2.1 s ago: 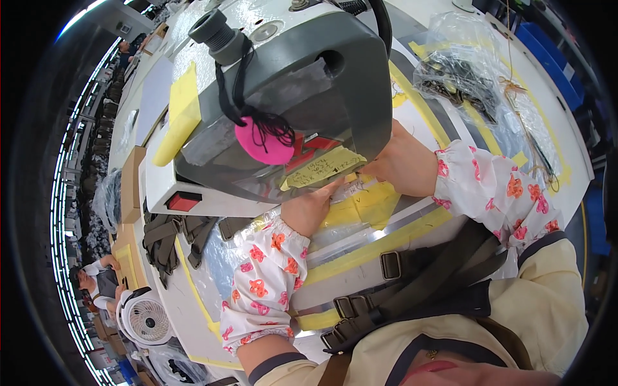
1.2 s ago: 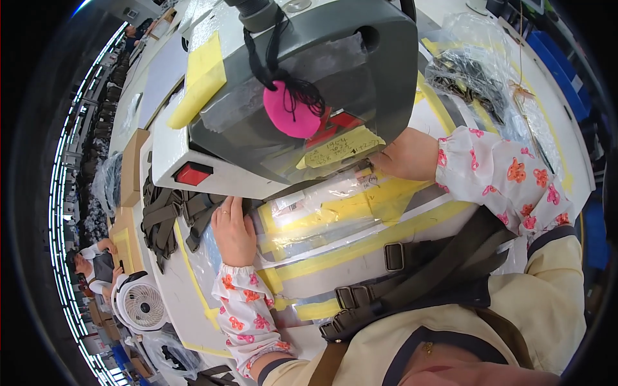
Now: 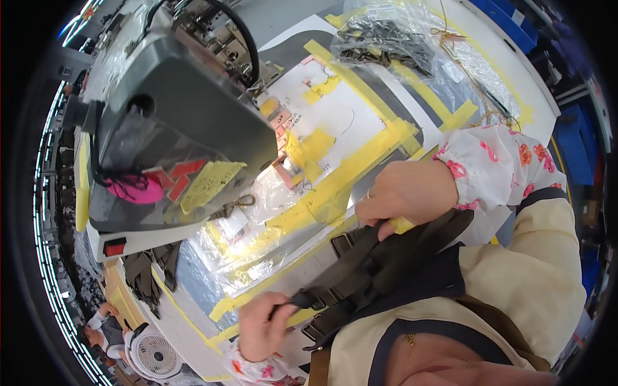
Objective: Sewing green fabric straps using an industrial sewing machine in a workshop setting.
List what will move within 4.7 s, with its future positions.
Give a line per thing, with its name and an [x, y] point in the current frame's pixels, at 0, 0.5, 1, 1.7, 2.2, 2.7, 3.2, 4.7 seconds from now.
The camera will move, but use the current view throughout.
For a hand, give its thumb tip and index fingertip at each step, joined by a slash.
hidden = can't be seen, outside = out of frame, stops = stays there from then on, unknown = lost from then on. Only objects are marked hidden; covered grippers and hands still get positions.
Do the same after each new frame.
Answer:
olive green webbing strap with buckle: [346, 262] [285, 209] [289, 205] [245, 253] [247, 258] [253, 240] [250, 243] [252, 231]
metal snap hook: hidden hidden hidden [336, 139] [306, 197] [334, 185] [324, 187] [340, 183]
left hand: [287, 305]/[280, 301] [220, 225]/[203, 209] [270, 207]/[263, 198] [311, 196]/[298, 183] [314, 197]/[310, 193] [320, 194]/[311, 192] [304, 191]/[299, 175] [327, 210]/[324, 195]
right hand: [385, 233]/[379, 214] [370, 58]/[380, 51] [373, 45]/[370, 34] [334, 154]/[323, 147] [339, 207]/[330, 207] [312, 168]/[317, 180] [312, 177]/[329, 189] [297, 155]/[303, 173]

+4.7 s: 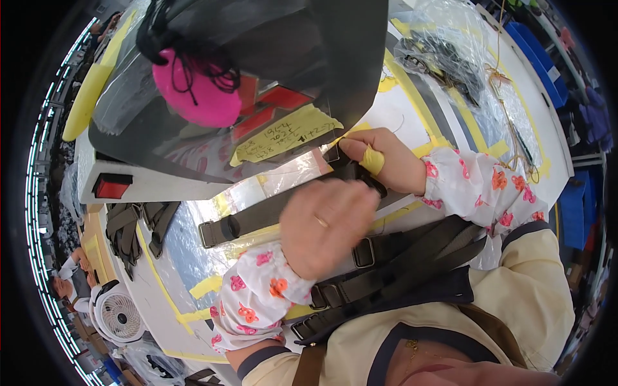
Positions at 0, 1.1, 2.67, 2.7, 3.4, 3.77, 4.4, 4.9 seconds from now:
olive green webbing strap with buckle: [272, 210] [291, 178] [241, 186] [243, 187] [232, 196] [235, 193] [283, 141] [268, 147]
metal snap hook: [375, 183] [358, 138] hidden hidden hidden hidden [293, 140] [281, 142]
left hand: [358, 206]/[363, 191] [314, 174]/[324, 155] [314, 173]/[323, 155] [315, 174]/[322, 156] [306, 173]/[313, 158] [304, 171]/[312, 158] [281, 154]/[286, 147] [286, 164]/[291, 154]
right hand: [340, 144]/[338, 164] [348, 150]/[338, 131] [352, 166]/[339, 156] [351, 166]/[338, 155] [349, 162]/[338, 154] [352, 158]/[339, 151] [319, 144]/[315, 135] [317, 159]/[314, 156]

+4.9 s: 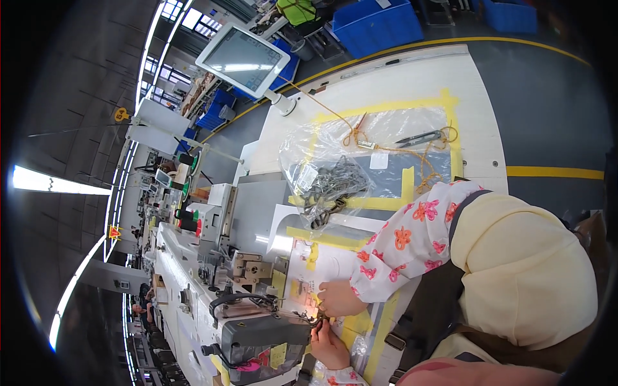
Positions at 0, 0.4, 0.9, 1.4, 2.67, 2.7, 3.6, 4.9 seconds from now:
olive green webbing strap with buckle: [313, 328] [312, 368] [307, 365] [308, 351] [300, 369] [299, 369] hidden hidden
olive green webbing strap with buckle: [403, 321] [403, 321] [403, 321] [403, 321] [403, 321] [403, 321] [358, 353] [339, 363]
metal snap hook: [318, 319] [329, 315] [334, 301] [333, 297] hidden hidden hidden hidden
left hand: [329, 327]/[327, 321] [339, 329]/[336, 325] [339, 317]/[336, 314] [336, 311]/[333, 302] outside [304, 382]/[282, 377] outside/[329, 385] [367, 313]/[358, 314]
right hand: [343, 309]/[341, 308] [350, 314]/[351, 311] [355, 291]/[342, 298] [349, 285]/[335, 293] [403, 315]/[393, 303] [409, 314]/[399, 301] [384, 316]/[382, 309] [336, 253]/[339, 243]

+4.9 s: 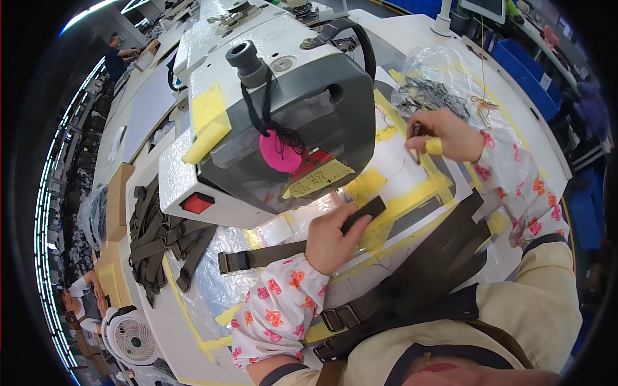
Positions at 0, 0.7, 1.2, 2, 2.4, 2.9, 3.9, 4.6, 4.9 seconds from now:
olive green webbing strap with buckle: [290, 250] [280, 250] [289, 246] [354, 246] [354, 245] [322, 243] [306, 226] [279, 231] [270, 230]
metal snap hook: [419, 133] [353, 207] [367, 220] [374, 224] [372, 225] [393, 219] [358, 191] hidden hidden
left hand: [368, 223]/[357, 216] [345, 215]/[338, 208] [348, 211]/[344, 204] [353, 214]/[347, 210] [349, 212]/[349, 214] [356, 227]/[354, 211] [341, 218]/[343, 201] [341, 221]/[346, 205] [332, 214]/[340, 199]
right hand: [408, 146]/[415, 141] [354, 218]/[362, 211] [358, 208]/[368, 221] [360, 208]/[368, 212] [358, 204]/[366, 213] [356, 186]/[353, 206] [360, 199]/[350, 185] [364, 207]/[351, 194] [366, 204]/[353, 193]

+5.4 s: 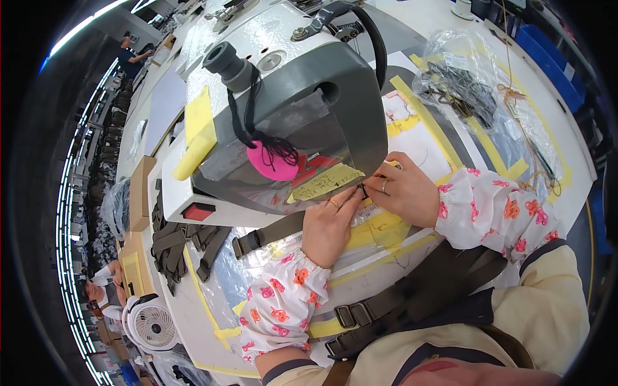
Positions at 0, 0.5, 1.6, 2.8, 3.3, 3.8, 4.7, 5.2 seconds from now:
olive green webbing strap with buckle: [286, 226] [281, 231] [250, 228] [275, 226] [256, 223] [247, 228] hidden hidden
olive green webbing strap with buckle: [410, 289] [410, 289] [410, 289] [410, 289] [410, 289] [410, 289] [410, 289] [423, 279]
left hand: [351, 211]/[359, 193] [347, 206]/[354, 193] [325, 195]/[337, 181] [345, 209]/[349, 202] [334, 196]/[344, 182] [321, 211]/[325, 201] [191, 242]/[187, 222] [360, 325]/[354, 301]
right hand: [381, 197]/[376, 191] [381, 195]/[376, 190] [376, 175]/[366, 169] [381, 193]/[374, 190] [381, 180]/[370, 177] [379, 177]/[372, 179] [329, 240]/[331, 233] [438, 186]/[435, 168]

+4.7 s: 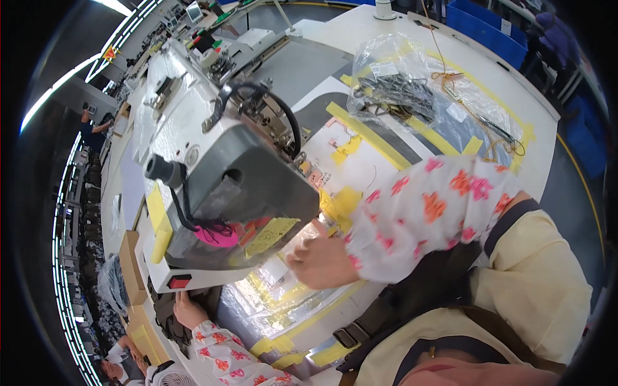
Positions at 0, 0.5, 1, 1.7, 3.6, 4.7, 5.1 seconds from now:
olive green webbing strap with buckle: [396, 301] [405, 278] [338, 254] [287, 282] [280, 284] stops
left hand: [190, 301]/[182, 283] [362, 337]/[349, 318] [256, 327]/[253, 319] [351, 243]/[334, 219] [322, 234]/[321, 227] [326, 234]/[324, 236] [327, 240]/[325, 232]
right hand: [311, 268]/[311, 262] [395, 190]/[388, 174] [393, 210]/[392, 199] [382, 114]/[381, 107] [331, 225]/[344, 238] [334, 227]/[344, 234] [333, 222]/[341, 225]

